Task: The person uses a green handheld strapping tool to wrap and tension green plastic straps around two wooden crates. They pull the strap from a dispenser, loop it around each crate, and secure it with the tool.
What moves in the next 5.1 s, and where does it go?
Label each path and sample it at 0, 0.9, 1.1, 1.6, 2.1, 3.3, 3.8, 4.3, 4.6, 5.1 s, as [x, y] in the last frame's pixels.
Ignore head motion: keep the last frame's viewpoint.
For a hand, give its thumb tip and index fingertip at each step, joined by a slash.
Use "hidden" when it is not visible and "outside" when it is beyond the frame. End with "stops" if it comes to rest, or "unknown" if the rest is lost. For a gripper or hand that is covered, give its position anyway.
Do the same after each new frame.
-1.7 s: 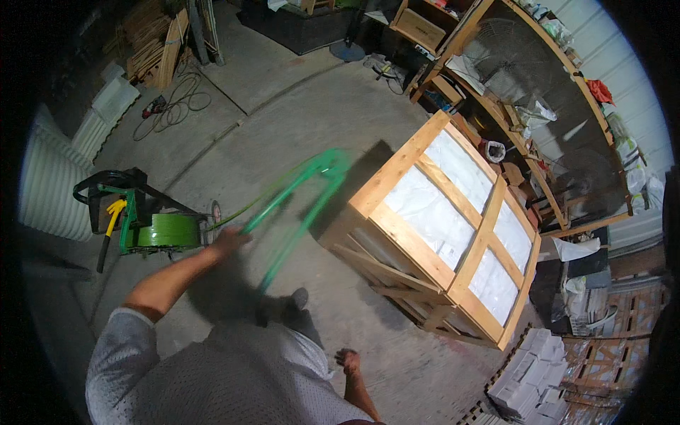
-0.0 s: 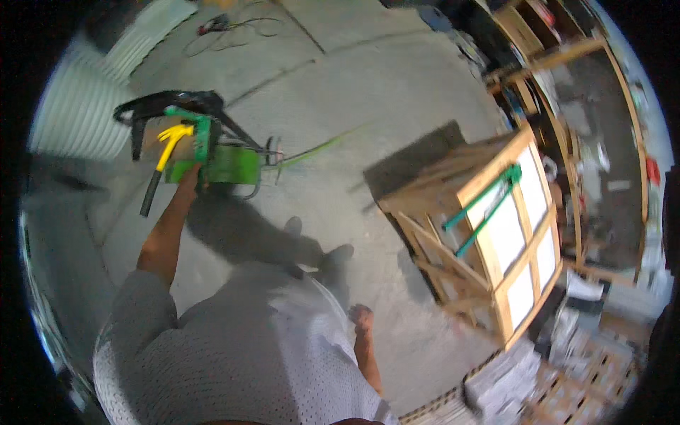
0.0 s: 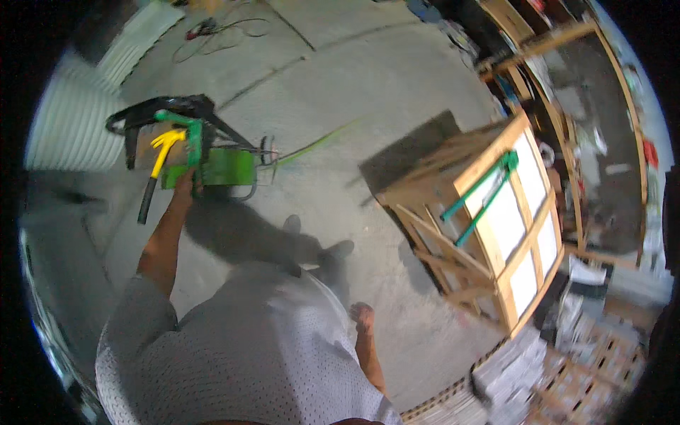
green strap tensioner tool: [192, 136] [436, 294] [457, 324] [435, 347] [419, 324] [400, 333] [426, 368] [466, 368] [497, 357] [525, 320]
green plastic strap: [311, 146] [311, 146] [311, 146] [311, 146] [311, 146] [442, 307] [464, 335] [473, 349] [491, 320] [493, 330]
left hand: [196, 167]/[199, 173] [376, 274]/[370, 267] [419, 306]/[419, 301] [423, 329]/[430, 326] [410, 264]/[406, 258] [426, 312]/[430, 308] [451, 341]/[448, 341] [472, 351]/[470, 350] [487, 342]/[483, 338] [490, 334]/[486, 335]
right hand: [364, 304]/[359, 303] [430, 297]/[411, 292] [434, 317]/[422, 308] [414, 343]/[413, 335] [399, 321]/[396, 316] [392, 329]/[382, 326] [420, 370]/[413, 363] [461, 370]/[454, 367] [493, 361]/[488, 358] [530, 317]/[523, 315]

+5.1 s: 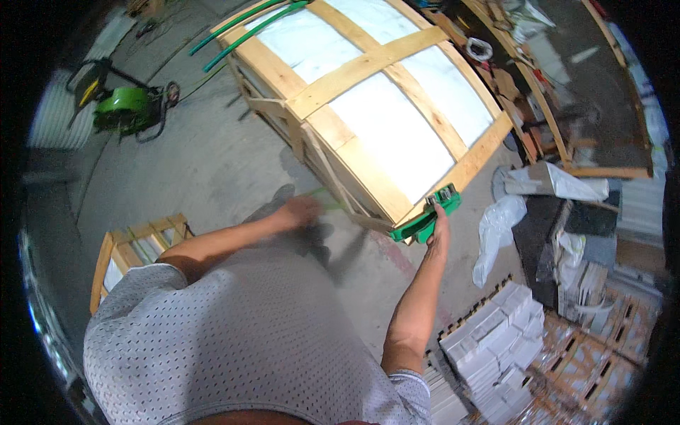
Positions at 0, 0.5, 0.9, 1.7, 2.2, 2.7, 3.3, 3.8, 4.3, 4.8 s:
green strap tensioner tool: [433, 212] [433, 212] [433, 212] [433, 212] [434, 212] [433, 210] [364, 199] [364, 198] [359, 195] [361, 189]
green plastic strap: [328, 205] [354, 191] [364, 192] [364, 163] [361, 159] [358, 165] [352, 169] [342, 177] [349, 186] [348, 189]
left hand: [320, 212]/[317, 216] [343, 204]/[339, 211] [344, 209]/[344, 206] [330, 187]/[326, 194] [331, 181]/[327, 191] [326, 184]/[322, 194] [330, 185]/[329, 186] [326, 183]/[318, 186] [336, 206]/[334, 203] [345, 207]/[342, 205]
right hand: [441, 205]/[430, 205] [384, 206]/[382, 204] [374, 188]/[364, 196] [446, 211]/[444, 216] [420, 212]/[416, 215] [418, 215]/[417, 220] [351, 220]/[353, 220] [350, 223]/[353, 223] [344, 216]/[346, 220] [344, 208]/[344, 212]

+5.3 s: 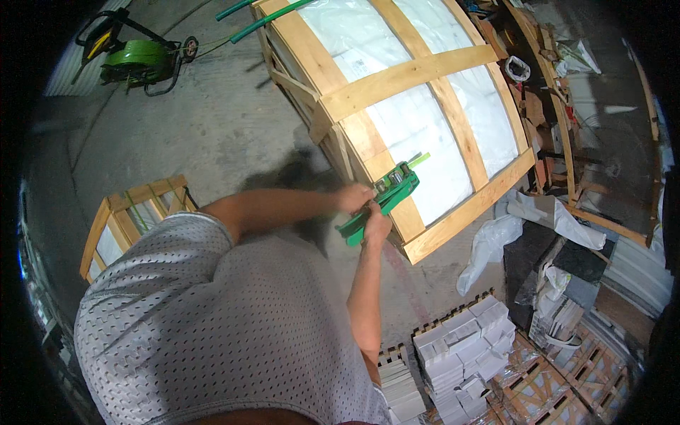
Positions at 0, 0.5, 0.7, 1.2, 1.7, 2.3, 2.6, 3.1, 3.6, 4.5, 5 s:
green plastic strap: [380, 186] [340, 213] [340, 213] [340, 213] [340, 213] [340, 213] [340, 213] [340, 213] [340, 213] hidden hidden
left hand: [373, 193]/[367, 205] [333, 192]/[329, 192] [293, 182]/[290, 182] [289, 177]/[282, 181] [278, 194]/[273, 196] [339, 256]/[332, 251] [405, 278]/[400, 270] [452, 271]/[446, 265] [501, 240]/[495, 238] [540, 171]/[534, 172] [532, 140]/[527, 143]
right hand: [373, 202]/[369, 209] [378, 204]/[374, 211] [378, 204]/[373, 210] [399, 236]/[384, 231] [336, 293]/[329, 294] [355, 326]/[350, 326] [387, 324]/[382, 325] [432, 313]/[427, 315] [485, 289]/[481, 291] [533, 220]/[529, 221] [555, 146]/[551, 147]

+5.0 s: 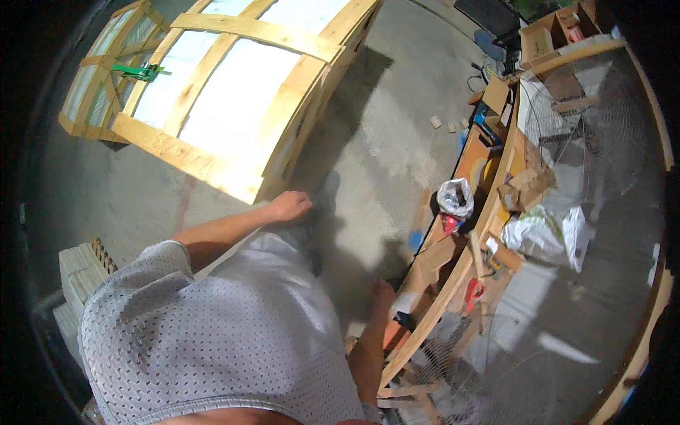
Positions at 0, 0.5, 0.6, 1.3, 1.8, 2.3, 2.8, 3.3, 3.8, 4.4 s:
green plastic strap: hidden hidden hidden hidden [369, 149] [366, 151] [409, 78] [393, 87] [406, 67] [418, 22]
left hand: [308, 203]/[305, 205] [326, 155]/[320, 160] [329, 153]/[323, 158] [335, 143]/[331, 147] [357, 153]/[353, 157] [352, 159]/[349, 162] [351, 139]/[349, 142] [358, 132]/[354, 137] [354, 132]/[351, 134] [369, 142]/[366, 147]
right hand: [379, 284]/[375, 282] [385, 225]/[383, 228] [388, 215]/[388, 218] [403, 189]/[408, 192] [407, 184]/[409, 186] [377, 124]/[372, 129] [401, 63]/[399, 70] [409, 23]/[403, 26] outside outside/[433, 2]

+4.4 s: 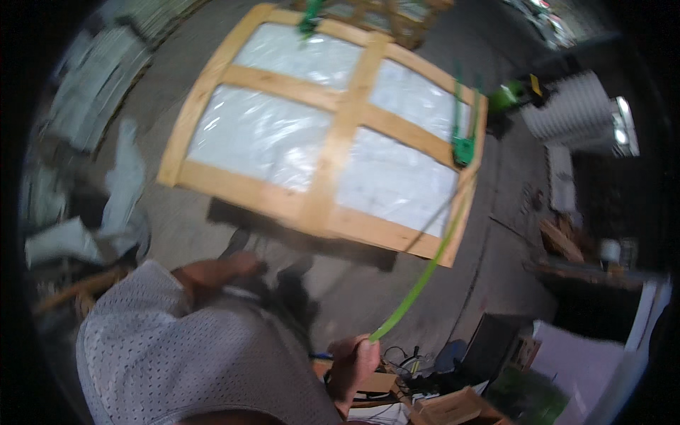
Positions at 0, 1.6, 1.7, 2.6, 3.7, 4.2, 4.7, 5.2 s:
green plastic strap: [409, 300] [286, 211] [259, 217] [261, 121] [300, 101] [296, 105] [288, 104] [264, 92]
left hand: [253, 272]/[250, 269] [249, 236]/[249, 229] [249, 233]/[249, 224] [224, 255]/[225, 256] [215, 299]/[220, 304] [178, 293]/[183, 295] [160, 272]/[163, 276] [124, 201]/[127, 207]
right hand: [376, 341]/[362, 343] [312, 179]/[313, 171] [314, 164]/[316, 157] outside outside outside outside [289, 12]/[285, 21]

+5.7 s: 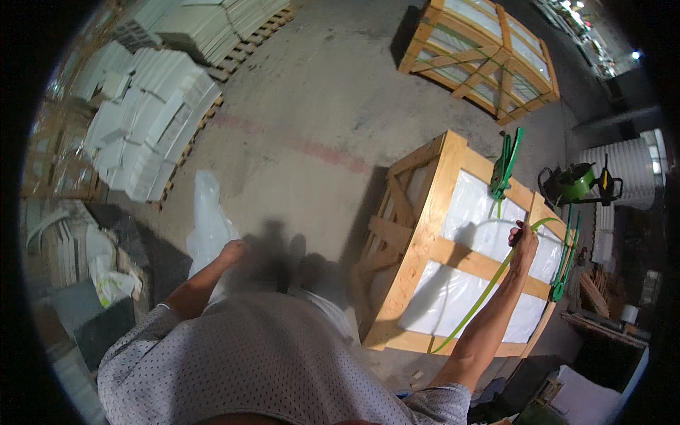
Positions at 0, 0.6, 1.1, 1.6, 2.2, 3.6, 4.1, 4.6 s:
green strap tensioner tool: [506, 168] [506, 168] [506, 168] [506, 168] [506, 168] [465, 185] stops
green plastic strap: [491, 287] [571, 202] [527, 167] [511, 202] [521, 201] [542, 197] [538, 198] [533, 200]
left hand: [246, 246]/[247, 251] [299, 144]/[296, 151] [364, 90]/[360, 93] [506, 105]/[499, 106] [516, 150]/[514, 151] [538, 177]/[534, 171] [534, 176]/[530, 171] [528, 174]/[525, 168]
right hand: [528, 222]/[518, 223] [562, 198]/[556, 198] [521, 172]/[511, 176] [509, 164]/[500, 174] [518, 154]/[513, 161] [481, 182]/[473, 173] stops

